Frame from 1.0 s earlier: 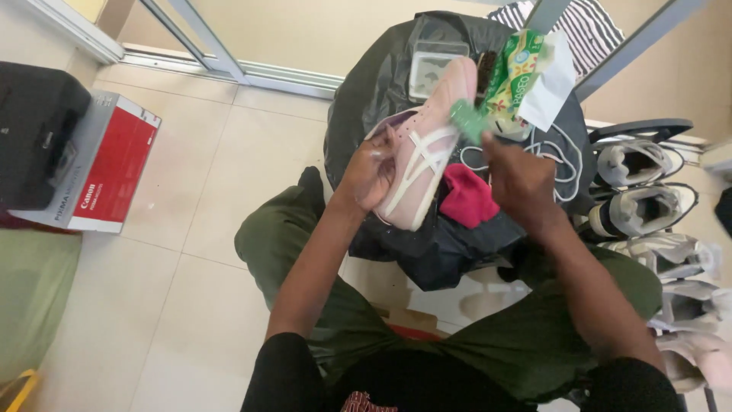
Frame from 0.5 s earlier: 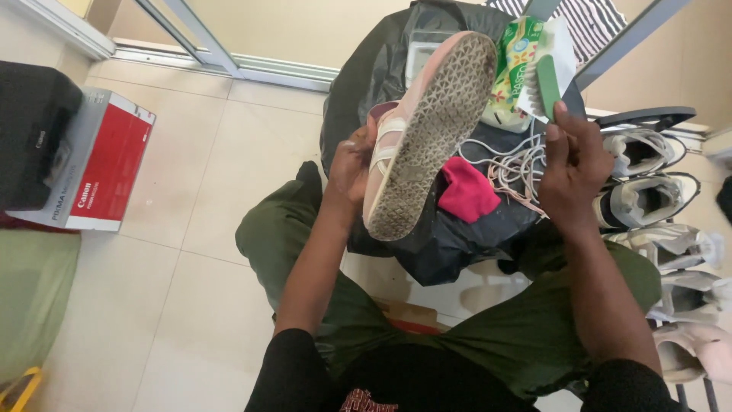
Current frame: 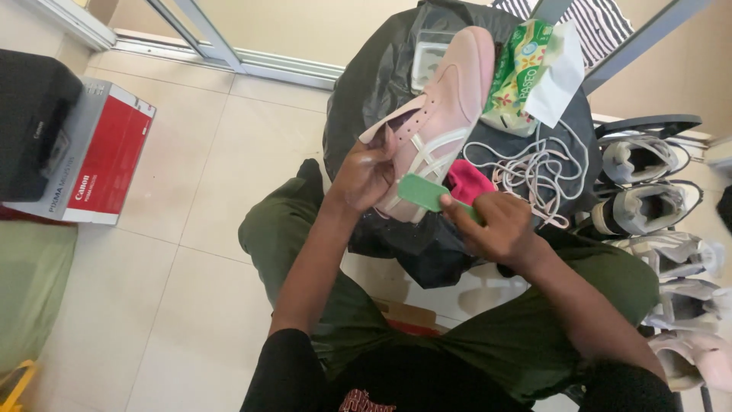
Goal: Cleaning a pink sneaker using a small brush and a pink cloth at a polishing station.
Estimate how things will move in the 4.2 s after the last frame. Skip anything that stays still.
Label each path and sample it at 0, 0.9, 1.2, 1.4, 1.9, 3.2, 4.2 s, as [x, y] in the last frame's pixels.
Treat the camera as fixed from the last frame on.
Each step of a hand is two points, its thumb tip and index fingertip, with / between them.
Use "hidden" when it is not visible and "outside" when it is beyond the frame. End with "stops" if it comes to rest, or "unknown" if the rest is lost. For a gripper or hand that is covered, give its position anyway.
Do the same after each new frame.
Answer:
pink sneaker with white stripes: [436, 125] [427, 149] [423, 148] [420, 152] [416, 150] [382, 172] [385, 175]
small green brush: [438, 198] [479, 117] [457, 150] [457, 146] [455, 162] [449, 63] [441, 185]
left hand: [387, 139]/[401, 131] [361, 133]/[427, 131] [416, 198]/[418, 137] [418, 195]/[419, 142] [404, 198]/[411, 149] [393, 179]/[400, 164] [390, 200]/[381, 186]
right hand: [453, 209]/[444, 203] [492, 148]/[482, 126] [474, 173]/[462, 157] [471, 173]/[467, 152] [473, 185]/[458, 168] [460, 69]/[468, 76] [454, 208]/[450, 197]

